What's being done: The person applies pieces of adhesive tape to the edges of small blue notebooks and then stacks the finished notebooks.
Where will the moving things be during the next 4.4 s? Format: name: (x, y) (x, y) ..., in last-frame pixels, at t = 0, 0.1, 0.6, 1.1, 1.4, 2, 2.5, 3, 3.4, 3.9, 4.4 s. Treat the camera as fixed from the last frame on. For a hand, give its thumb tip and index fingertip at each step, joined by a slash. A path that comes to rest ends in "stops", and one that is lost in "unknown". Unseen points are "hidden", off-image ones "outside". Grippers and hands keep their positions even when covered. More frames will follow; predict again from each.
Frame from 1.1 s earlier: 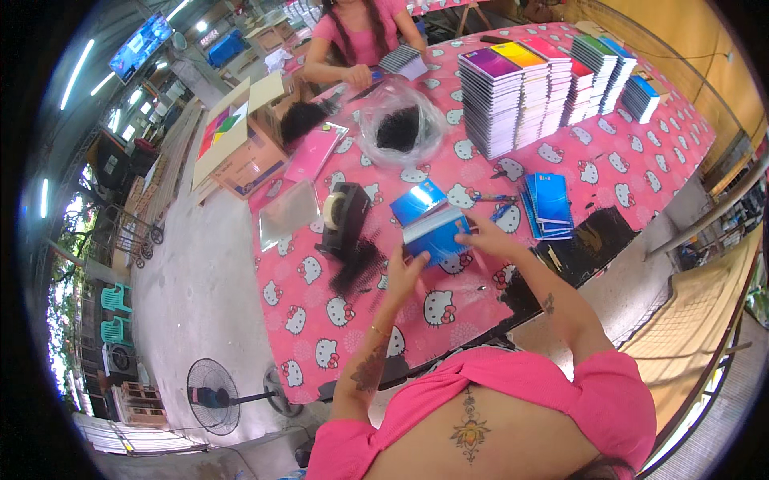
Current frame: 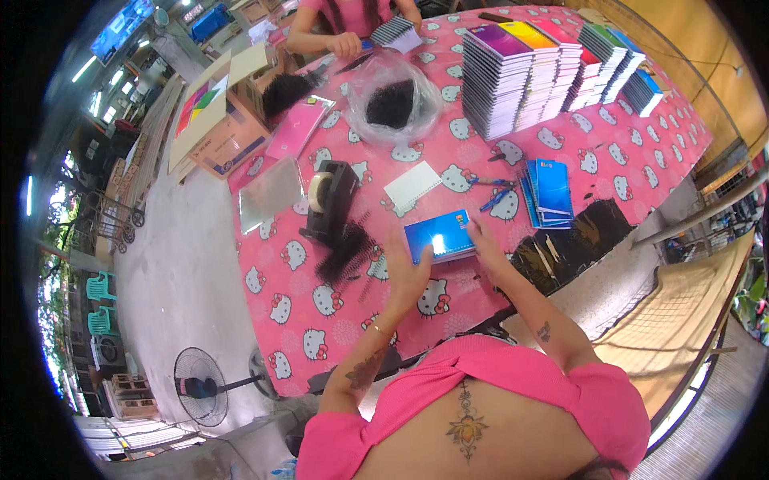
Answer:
stack of small blue notebooks: (439, 238) (440, 239) (436, 241) (427, 241) (418, 234) (397, 178) (443, 238) (448, 247) (455, 266) stops
left hand: (425, 249)/(400, 225) (431, 247)/(408, 219) (413, 242)/(409, 230) (401, 247)/(402, 243) (398, 246)/(399, 240) (386, 182)/(384, 180) (426, 244)/(421, 237) (443, 271)/(451, 253) (436, 244)/(443, 222) (422, 244)/(415, 229) (392, 254)/(387, 242)
right hand: (468, 227)/(468, 221) (474, 218)/(468, 217) (454, 212)/(450, 220) (444, 229)/(455, 215) (426, 220)/(448, 187) (405, 157)/(408, 165) (464, 222)/(464, 221) (481, 227)/(481, 210) (460, 242)/(462, 211) (456, 240)/(457, 231) (458, 239)/(451, 226)

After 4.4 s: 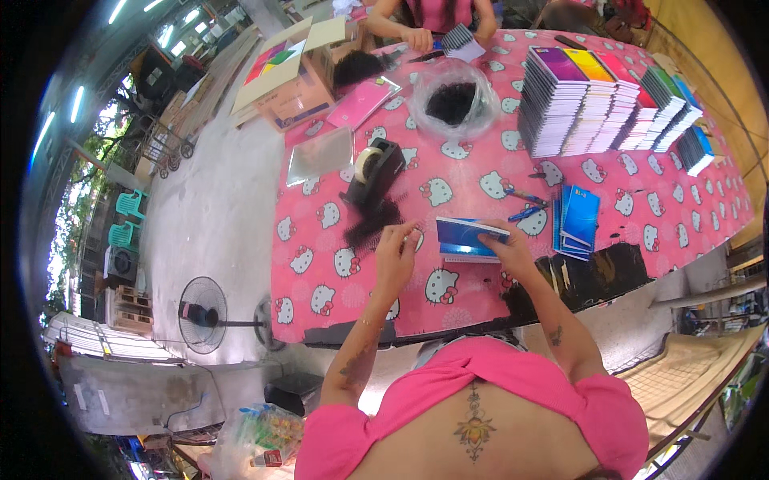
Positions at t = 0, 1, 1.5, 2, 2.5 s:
black spiral binding coil: hidden (436, 233) (428, 211) (419, 207) (425, 204)
left hand: (416, 234)/(415, 223) (440, 243)/(437, 229) (447, 219)/(439, 189) (464, 256)/(438, 207) (465, 275)/(455, 225)
right hand: (480, 239)/(477, 225) (492, 255)/(488, 239) (482, 248)/(481, 233) (484, 238)/(482, 223) (480, 239)/(478, 222)

